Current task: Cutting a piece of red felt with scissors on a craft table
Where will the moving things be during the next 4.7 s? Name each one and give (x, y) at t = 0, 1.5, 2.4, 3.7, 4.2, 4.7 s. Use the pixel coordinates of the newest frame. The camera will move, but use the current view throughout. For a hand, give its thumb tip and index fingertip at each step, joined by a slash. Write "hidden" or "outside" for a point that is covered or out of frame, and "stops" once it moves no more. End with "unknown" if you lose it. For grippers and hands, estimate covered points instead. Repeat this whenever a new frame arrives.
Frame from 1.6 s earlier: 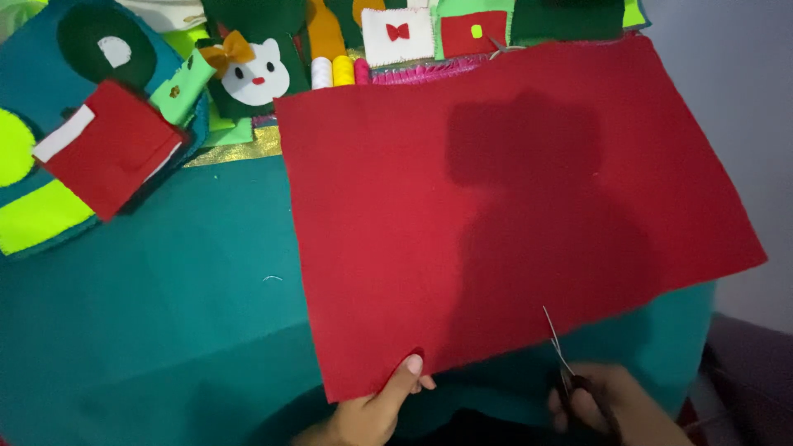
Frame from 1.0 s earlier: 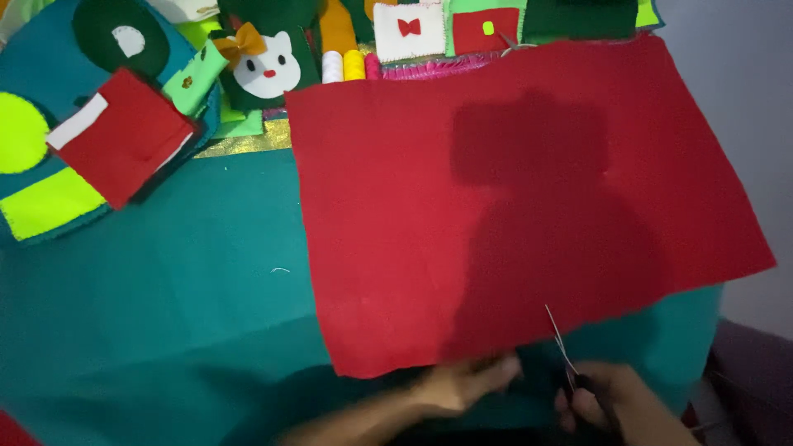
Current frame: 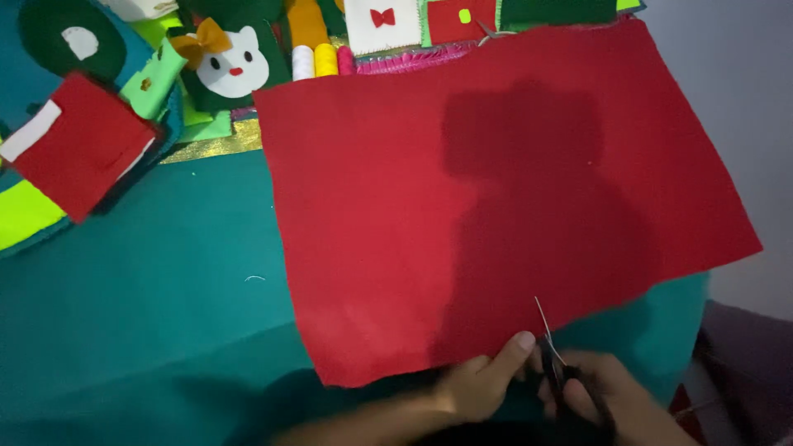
black-handled scissors: (558, 365) (555, 358) (557, 361) (548, 349) (550, 349) (548, 343)
left hand: (528, 335)/(539, 374) (529, 330)/(535, 367) (513, 322)/(529, 354) (515, 327)/(522, 366) (510, 323)/(520, 354) (511, 322)/(521, 361)
right hand: (560, 376)/(532, 388) (553, 372)/(533, 382) (546, 374)/(538, 387) (536, 354)/(532, 381) (533, 357)/(527, 377) (538, 339)/(528, 373)

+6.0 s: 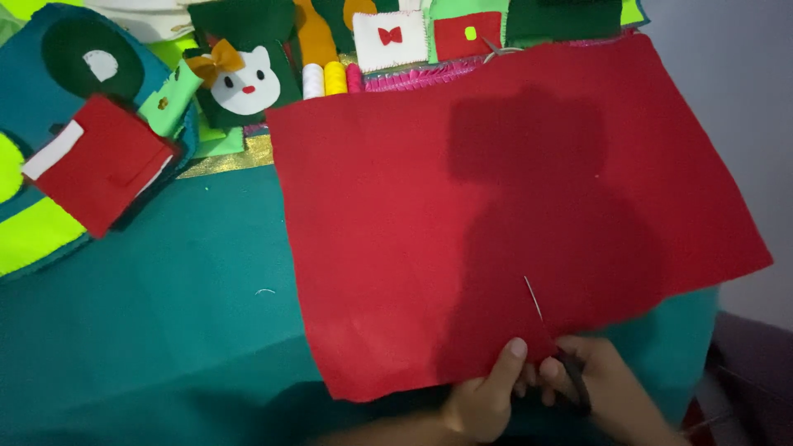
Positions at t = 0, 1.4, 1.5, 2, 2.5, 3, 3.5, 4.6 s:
black-handled scissors: (556, 351) (550, 333) (550, 333) (550, 333) (551, 330) (549, 319) (546, 313) (548, 312)
right hand: (537, 354)/(535, 381) (533, 340)/(537, 374) (533, 340)/(539, 376) (535, 340)/(537, 378) (540, 332)/(539, 373) (536, 322)/(535, 365) (531, 315)/(523, 348) (533, 314)/(539, 356)

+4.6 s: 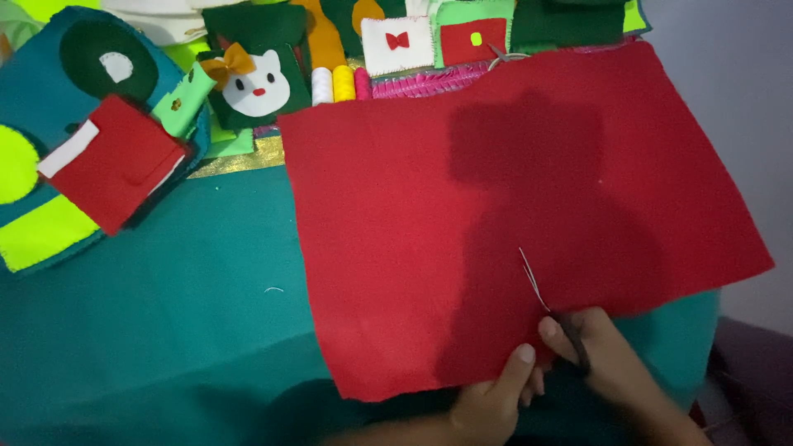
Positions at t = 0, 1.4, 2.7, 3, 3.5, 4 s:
black-handled scissors: (551, 313) (547, 306) (631, 397) (629, 330) (547, 288) (568, 309)
right hand: (537, 315)/(542, 357) (529, 312)/(544, 344) (639, 427)/(634, 395) (635, 337)/(612, 358) (549, 290)/(560, 345) (568, 310)/(572, 352)

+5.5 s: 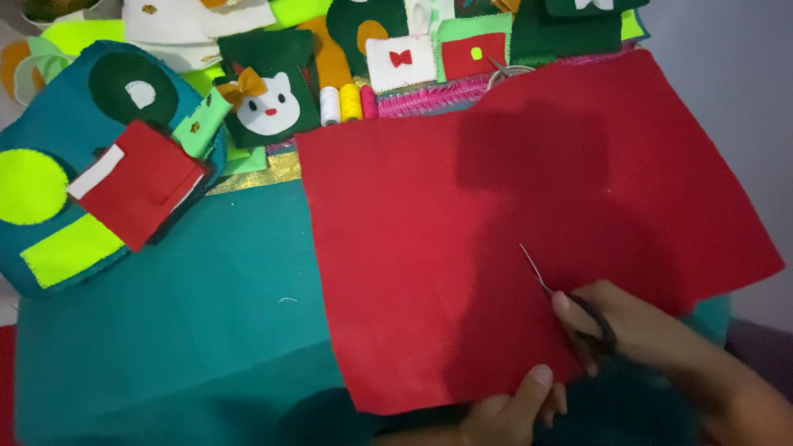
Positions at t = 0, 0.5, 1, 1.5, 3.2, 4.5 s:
large red felt sheet: (527, 228) (525, 227) (525, 227) (525, 227) hidden (515, 215)
black-handled scissors: (555, 295) (545, 275) (543, 282) (545, 283) (542, 283) (539, 277)
right hand: (554, 293)/(568, 357) (531, 275)/(521, 315) (525, 289)/(542, 322) (529, 290)/(543, 324) (532, 287)/(544, 326) (522, 278)/(533, 317)

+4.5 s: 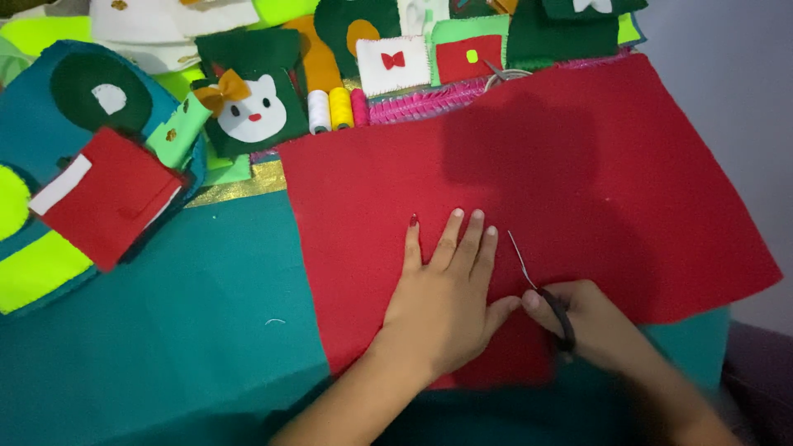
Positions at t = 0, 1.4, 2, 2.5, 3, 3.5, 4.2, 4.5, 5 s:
large red felt sheet: (514, 229) (513, 229) (513, 230) (517, 230) (519, 227) (522, 240) stops
black-handled scissors: (538, 291) (535, 291) (536, 291) (562, 343) (682, 359) (615, 329) (548, 257) stops
left hand: (518, 297)/(494, 229) (517, 296)/(495, 228) (517, 295)/(494, 228) (507, 290)/(493, 229) (541, 359)/(549, 349) (574, 370)/(575, 366) (598, 380)/(587, 379) (601, 382)/(589, 381) (595, 379)/(589, 386)
right hand: (520, 293)/(531, 333) (515, 294)/(522, 329) (515, 294)/(518, 326) (546, 347)/(556, 385) (666, 410)/(658, 340) (606, 340)/(604, 365) (540, 250)/(565, 310) (534, 247)/(549, 307) (542, 246)/(562, 303)

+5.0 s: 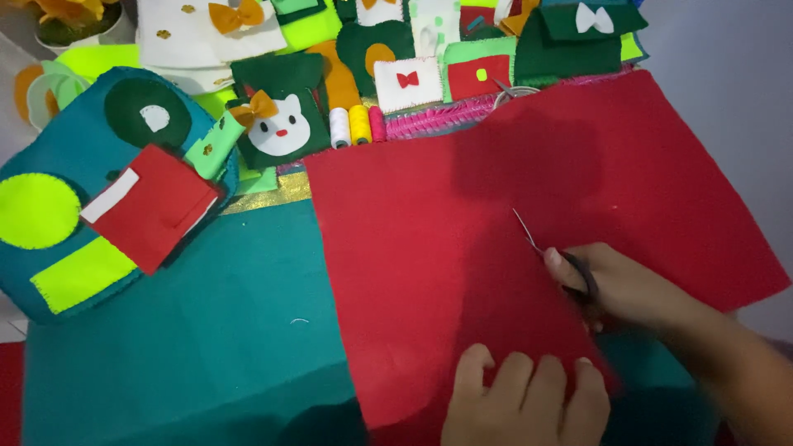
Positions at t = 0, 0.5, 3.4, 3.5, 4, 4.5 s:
left hand: (593, 367)/(587, 372) (590, 363)/(585, 369) (465, 376)/(466, 332) (479, 326)/(474, 272) (507, 310)/(489, 238) (505, 308)/(493, 238)
right hand: (545, 249)/(566, 304) (542, 259)/(561, 304) (533, 268)/(555, 311) (533, 268)/(555, 307) (533, 263)/(552, 313) (534, 258)/(554, 312)

